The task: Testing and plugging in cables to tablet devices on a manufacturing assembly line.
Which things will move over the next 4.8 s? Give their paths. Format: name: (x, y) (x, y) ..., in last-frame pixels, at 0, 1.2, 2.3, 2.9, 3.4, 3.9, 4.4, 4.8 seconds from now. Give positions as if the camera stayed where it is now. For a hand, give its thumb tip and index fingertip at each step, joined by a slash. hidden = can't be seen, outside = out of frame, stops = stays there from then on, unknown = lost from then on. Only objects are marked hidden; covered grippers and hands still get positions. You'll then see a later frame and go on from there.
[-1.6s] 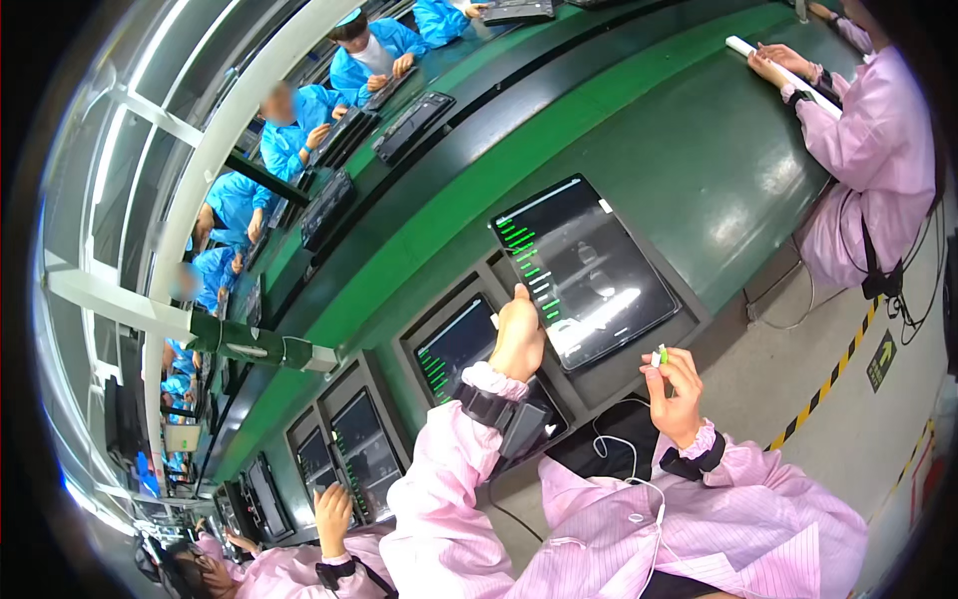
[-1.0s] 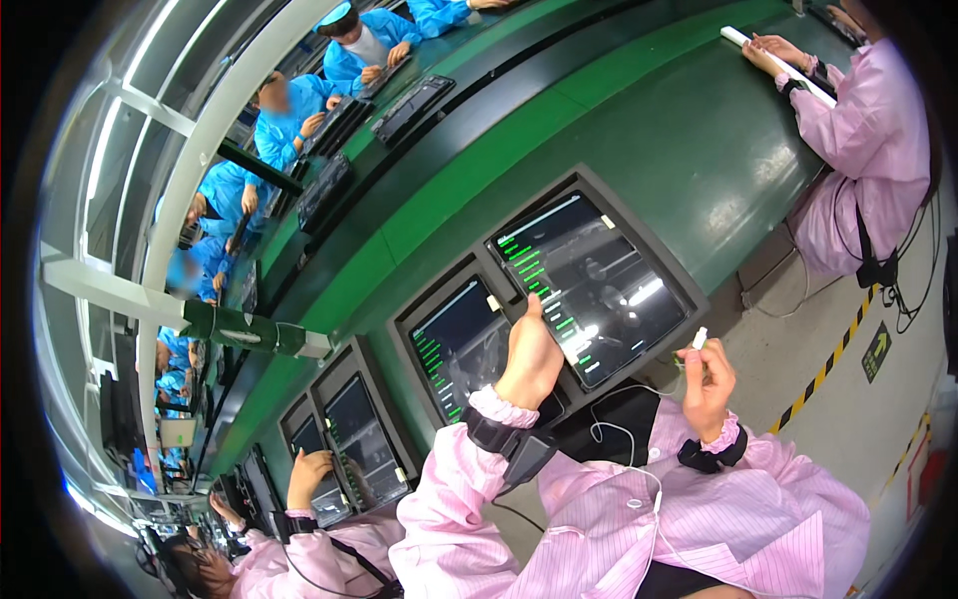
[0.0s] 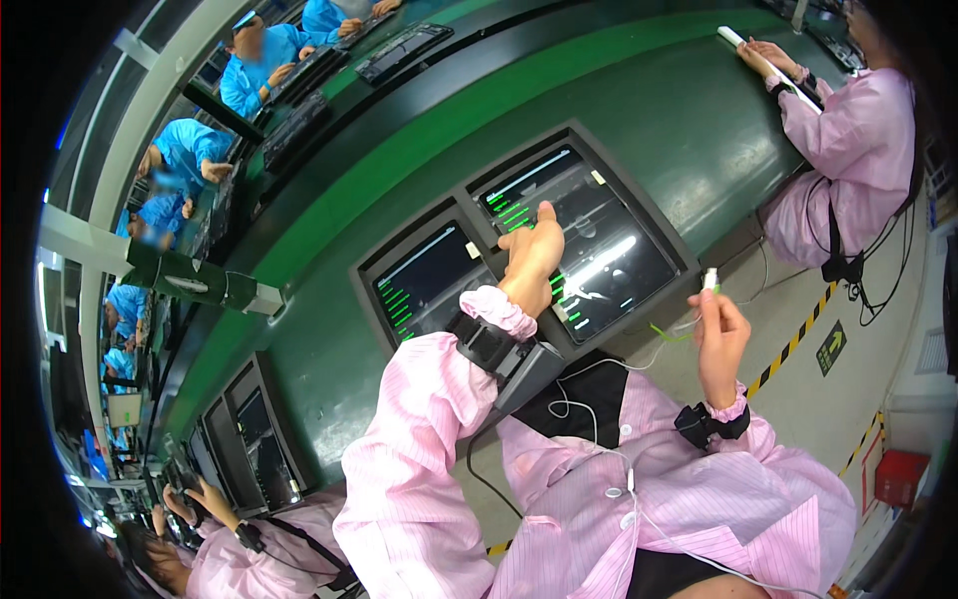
black tablet: (576, 240) (582, 251) (590, 254) stops
white earphone cable: (576, 404) (586, 397) (579, 477) (568, 484) (582, 478) (572, 456) (590, 418) (590, 418)
green cable: (669, 332) (694, 279) (575, 383) (571, 385) (571, 382) (580, 375) (651, 372) (644, 348)
left hand: (544, 203)/(508, 243) (504, 234)/(521, 232) (399, 275)/(382, 260) (408, 277)/(383, 255) (419, 290)/(385, 258) (431, 335)/(389, 265) (414, 320)/(380, 267) (523, 216)/(490, 179)
right hand: (704, 296)/(689, 303) (696, 244)/(688, 251) (519, 435)/(521, 438) (512, 425)/(512, 431) (522, 419)/(518, 429) (559, 426)/(546, 410) (681, 341)/(668, 350) (648, 351)/(649, 357)

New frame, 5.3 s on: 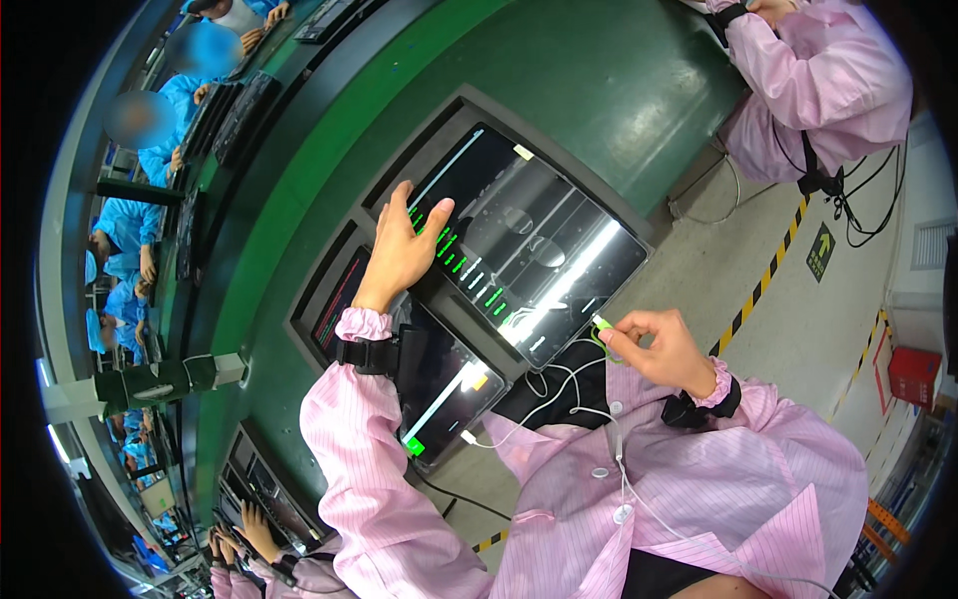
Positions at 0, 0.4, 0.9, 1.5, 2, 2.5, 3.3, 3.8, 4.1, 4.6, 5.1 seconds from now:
white earphone cable: (575, 392) (575, 392) (575, 392) (584, 394) (567, 436) (574, 400) (579, 378) (579, 377) (579, 376) (574, 377) (570, 382)
left hand: (448, 204)/(403, 182) (455, 210)/(405, 183) (479, 244)/(411, 191) (333, 336)/(293, 315) (413, 440)/(369, 420) (383, 420)/(354, 403) (370, 395)/(341, 382) (372, 397)/(341, 382) (374, 399)/(341, 381) (391, 424)/(357, 400) (463, 447)/(359, 426)
right hand: (606, 336)/(612, 342) (602, 328)/(609, 339) (604, 323)/(609, 331) (612, 441)/(576, 431) (544, 475)/(521, 473) (546, 412)/(520, 402) (497, 441)/(508, 436) stops

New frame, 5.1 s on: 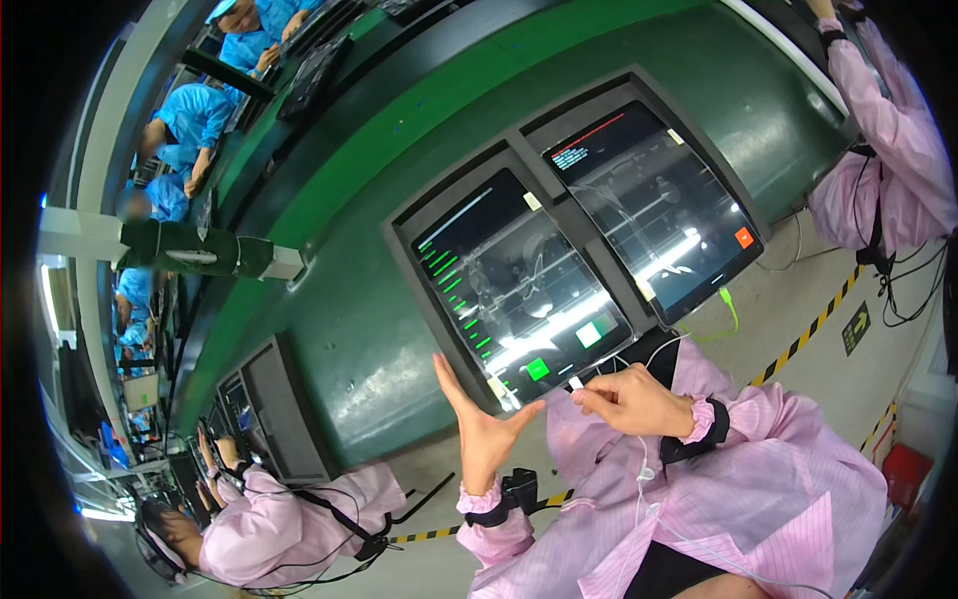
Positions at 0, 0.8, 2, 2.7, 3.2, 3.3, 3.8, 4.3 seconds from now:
white earphone cable: (636, 371) (678, 403) (676, 416) (619, 444) (615, 447) (611, 446) (611, 444) (665, 373)
green cable: (733, 317) (713, 303) (723, 319) (631, 362) (630, 359) (628, 357) (626, 362) (631, 388)
left hand: (540, 403)/(434, 354) (690, 315)/(682, 237) (695, 307)/(686, 245) (429, 231)/(403, 214) (449, 226)/(422, 206) (454, 231)/(423, 208) (481, 274)/(429, 213) (446, 254)/(413, 214)
right hand: (581, 397)/(593, 405) (712, 308)/(722, 321) (727, 317)/(743, 328) (590, 410)/(614, 406) (579, 403)/(614, 407) (580, 402)/(610, 408) (585, 395)/(609, 405) (757, 289)/(739, 307)

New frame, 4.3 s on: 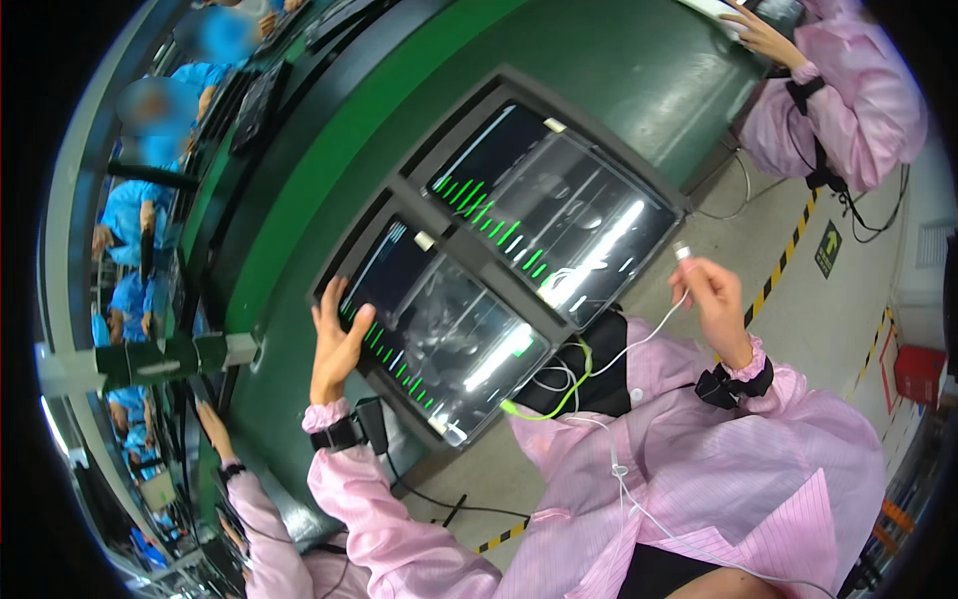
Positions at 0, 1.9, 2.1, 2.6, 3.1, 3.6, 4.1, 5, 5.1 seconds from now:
dark foam tray: (488, 267) (488, 267) (488, 267) (488, 267) (488, 267) (488, 267) (472, 276) (431, 297) (431, 297)
white earphone cable: (614, 367) (624, 359) (615, 379) (600, 398) (596, 376) (596, 376) (596, 376) (592, 408) (592, 406)
left hand: (370, 309)/(336, 276) (366, 274)/(334, 263) (385, 396)/(375, 391) (410, 396)/(389, 388) (415, 403)/(392, 395) (419, 405)/(403, 396) (410, 414)/(396, 408) (520, 342)/(467, 319) (521, 342)/(469, 319)
right hand: (684, 264)/(671, 286) (675, 440)/(655, 434) (668, 446)/(654, 438) (693, 427)/(655, 406) (606, 269)/(620, 253) (565, 278)/(575, 249) (648, 205)/(655, 166) (590, 322)/(602, 327) (592, 325)/(602, 326)

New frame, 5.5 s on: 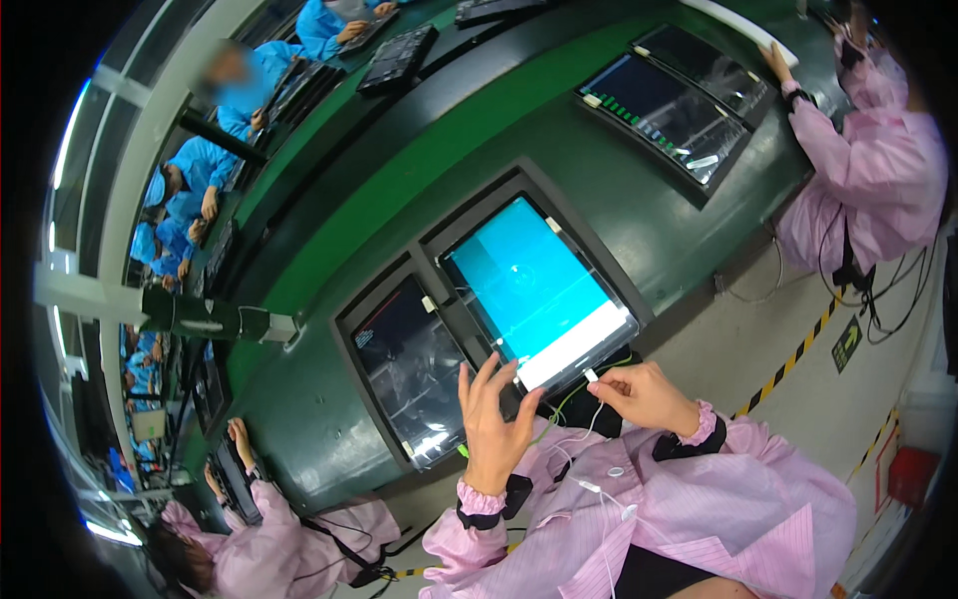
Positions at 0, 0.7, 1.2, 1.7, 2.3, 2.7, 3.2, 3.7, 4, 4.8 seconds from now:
black tablet: (539, 295) (539, 295) (539, 295) (539, 295) (529, 304) (404, 381) (284, 462) stops
black tablet: (413, 367) (413, 367) (413, 367) (413, 367) (419, 376) (339, 428) (264, 452) (264, 452) (264, 452) hidden
dark foam tray: (465, 329) (465, 329) (465, 329) (465, 329) (469, 342) (367, 405) (261, 455) stops
white earphone cable: (572, 461) (569, 462) (517, 499) (501, 485) (635, 383) (572, 455) (573, 431) (694, 395) (703, 396) (692, 345)
green cable: (551, 419) (551, 419) (545, 420) (558, 407) (660, 343) (514, 350) (555, 399) (703, 364) (717, 356) (702, 194)
left hand: (538, 390)/(517, 372) (558, 403)/(523, 366) (459, 452)/(386, 430) (451, 451)/(387, 432) (399, 439)/(391, 431) (338, 495)/(334, 496) (398, 430)/(378, 422) (719, 222)/(710, 190) (683, 190)/(647, 180) (691, 188)/(685, 186)
right hand: (593, 388)/(602, 390) (599, 426)/(604, 432) (477, 468)/(489, 455) (491, 470)/(491, 464) (651, 279)/(666, 294) (511, 366)/(518, 369) (529, 370)/(525, 375) (775, 328)/(767, 340) (787, 318)/(779, 322) (711, 177)/(707, 177)

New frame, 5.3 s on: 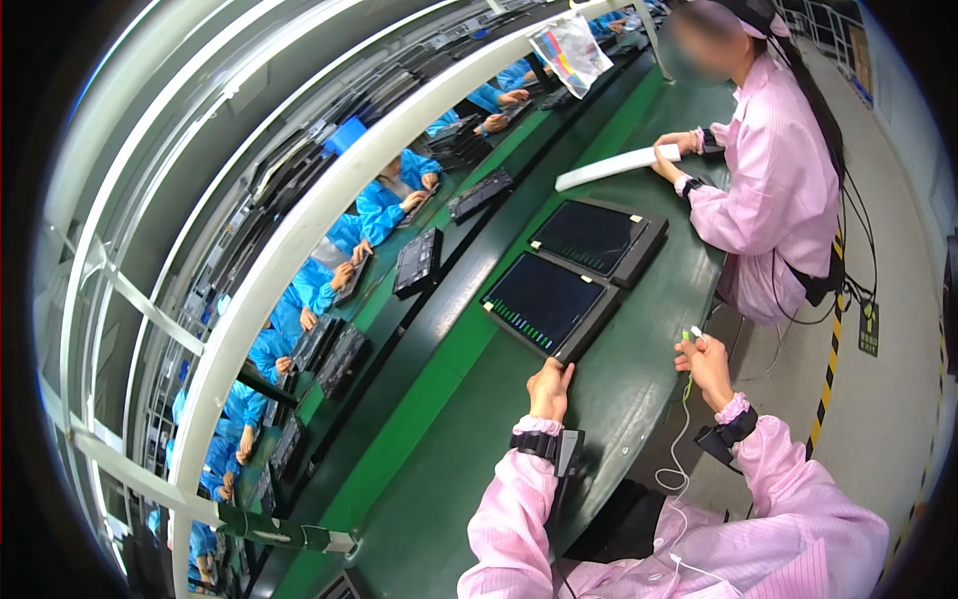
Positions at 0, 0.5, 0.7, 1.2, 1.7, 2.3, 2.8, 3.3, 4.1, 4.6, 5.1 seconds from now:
white earphone cable: (674, 476) (700, 478) (674, 484) (623, 577) outside outside outside (618, 550) (639, 558) stops
green cable: (687, 374) (695, 392) (679, 401) (596, 521) (580, 548) (579, 549) (576, 554) (568, 568) stops
foam tray with two tablets: (573, 274) (567, 369) (540, 439) (513, 498) stops
left hand: (561, 361)/(560, 364) (526, 488)/(530, 496) (511, 566)/(519, 567) outside (417, 502)/(403, 494) (426, 493)/(411, 485) (438, 506)/(406, 488) (442, 517)/(395, 484) (504, 414)/(472, 405) (502, 421)/(472, 408) (502, 424)/(471, 409)
right hand: (685, 340)/(691, 352) (701, 350)/(697, 354) (680, 393)/(679, 398) (609, 524)/(604, 524) (551, 591)/(555, 589) (546, 586)/(551, 584) (539, 584)/(545, 584) (690, 435)/(680, 462) (618, 512)/(618, 522) (612, 512)/(614, 530) (610, 509)/(617, 528)

